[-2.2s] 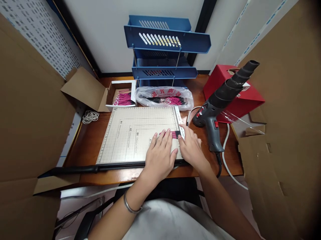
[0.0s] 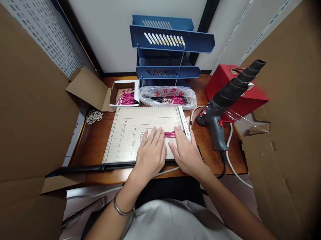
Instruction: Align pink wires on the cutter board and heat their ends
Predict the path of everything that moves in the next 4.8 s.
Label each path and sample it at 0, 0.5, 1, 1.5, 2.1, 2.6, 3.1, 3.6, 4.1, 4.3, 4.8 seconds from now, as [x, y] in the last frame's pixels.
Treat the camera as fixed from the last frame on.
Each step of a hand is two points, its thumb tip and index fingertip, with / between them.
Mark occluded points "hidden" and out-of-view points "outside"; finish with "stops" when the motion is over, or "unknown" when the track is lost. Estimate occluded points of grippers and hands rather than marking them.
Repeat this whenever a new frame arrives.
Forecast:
left hand: [165, 146]/[165, 132] [173, 146]/[170, 134] [173, 149]/[168, 133] [169, 148]/[165, 135] [169, 148]/[166, 134] [170, 147]/[168, 134] [171, 146]/[168, 134] [172, 145]/[167, 133] [167, 144]/[163, 130] [168, 144]/[164, 133] [170, 147]/[165, 134]
right hand: [169, 143]/[173, 128] [172, 145]/[172, 131] [170, 145]/[171, 132] stops

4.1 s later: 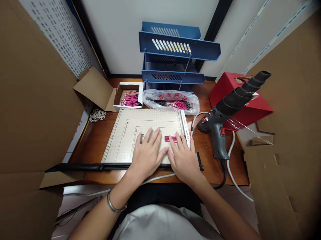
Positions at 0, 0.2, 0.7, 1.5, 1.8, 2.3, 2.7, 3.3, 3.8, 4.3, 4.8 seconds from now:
left hand: [167, 148]/[164, 134] [168, 148]/[165, 136] [169, 151]/[165, 137] [168, 150]/[163, 139] [168, 152]/[163, 141] [173, 150]/[168, 135] [178, 152]/[172, 136] [184, 154]/[177, 137] [187, 154]/[179, 134] [189, 157]/[178, 136] [185, 153]/[178, 136]
right hand: [168, 151]/[169, 137] [168, 150]/[169, 137] [168, 151]/[169, 137] [167, 150]/[170, 137] [167, 150]/[170, 137] [169, 150]/[170, 136] [169, 149]/[172, 136] [176, 151]/[174, 132] [176, 152]/[173, 132] [185, 135]/[183, 135] [183, 136]/[181, 137]

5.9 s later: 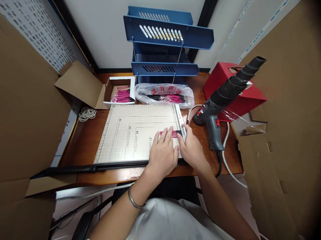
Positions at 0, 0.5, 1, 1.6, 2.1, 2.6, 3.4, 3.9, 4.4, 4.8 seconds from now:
single pink wire with black end: hidden hidden hidden hidden hidden [172, 145] [173, 152] [174, 155] [174, 154] [170, 141]
left hand: [177, 146]/[173, 132] [178, 146]/[173, 132] [178, 146]/[174, 132] [179, 146]/[173, 130] [178, 145]/[174, 131] [169, 147]/[170, 148] [168, 153]/[171, 154] [170, 155]/[173, 156] [170, 155]/[174, 155] [167, 149]/[166, 136]
right hand: [179, 135]/[181, 126] [180, 134]/[181, 124] [180, 134]/[181, 123] [181, 135]/[179, 136] [180, 133]/[178, 136] [177, 147]/[176, 147] [177, 154]/[175, 156] [178, 156]/[177, 158] [178, 155]/[175, 157] [177, 143]/[175, 144]

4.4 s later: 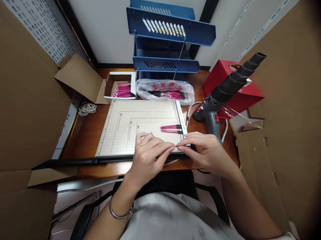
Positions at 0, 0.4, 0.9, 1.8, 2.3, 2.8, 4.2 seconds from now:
single pink wire with black end: [176, 147] [171, 136] hidden hidden hidden hidden hidden
left hand: [172, 147]/[175, 148] [168, 142]/[167, 130] [175, 146]/[172, 132] [181, 144]/[173, 127] [178, 143]/[173, 127] stops
right hand: [179, 148]/[176, 150] [178, 138]/[176, 138] [183, 134]/[181, 131] [179, 131]/[177, 127] [183, 131]/[176, 126] [180, 128]/[176, 127] [176, 130]/[175, 120]

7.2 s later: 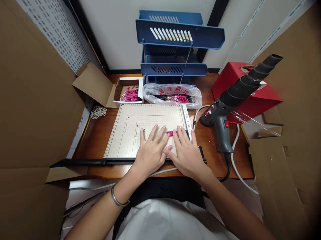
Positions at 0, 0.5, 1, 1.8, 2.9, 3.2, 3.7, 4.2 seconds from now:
bunch of pink wires with black ends: [172, 134] [172, 134] [175, 134] hidden hidden [173, 134] [181, 134] [179, 134]
left hand: [170, 147]/[170, 134] [168, 142]/[170, 128] [174, 143]/[174, 123] [181, 146]/[181, 129] [189, 147]/[186, 133] [189, 147]/[184, 130] [187, 147]/[181, 130] [186, 146]/[182, 130]
right hand: [164, 150]/[173, 131] [162, 151]/[172, 131] [166, 147]/[172, 131] [167, 147]/[174, 129] [167, 130]/[166, 117] [181, 121]/[179, 109] [189, 135]/[186, 129] [189, 134]/[190, 124]

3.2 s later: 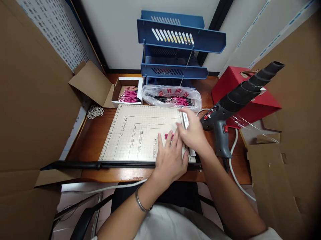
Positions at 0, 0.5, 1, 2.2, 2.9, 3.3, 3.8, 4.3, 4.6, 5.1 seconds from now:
bunch of pink wires with black ends: [172, 137] [180, 137] [178, 137] [175, 137] [173, 137] stops
left hand: [188, 151]/[183, 133] [186, 150]/[180, 132] [185, 149]/[181, 133] [186, 153]/[187, 133] [182, 151]/[181, 132] [178, 154]/[178, 138] [181, 155]/[181, 137] [182, 156]/[182, 136] [184, 154]/[183, 133] [173, 154]/[169, 137]
right hand: [180, 124]/[178, 112] [188, 138]/[185, 132] [188, 137]/[189, 127] [164, 150]/[176, 127] [167, 147]/[178, 128] [167, 148]/[176, 128] stops

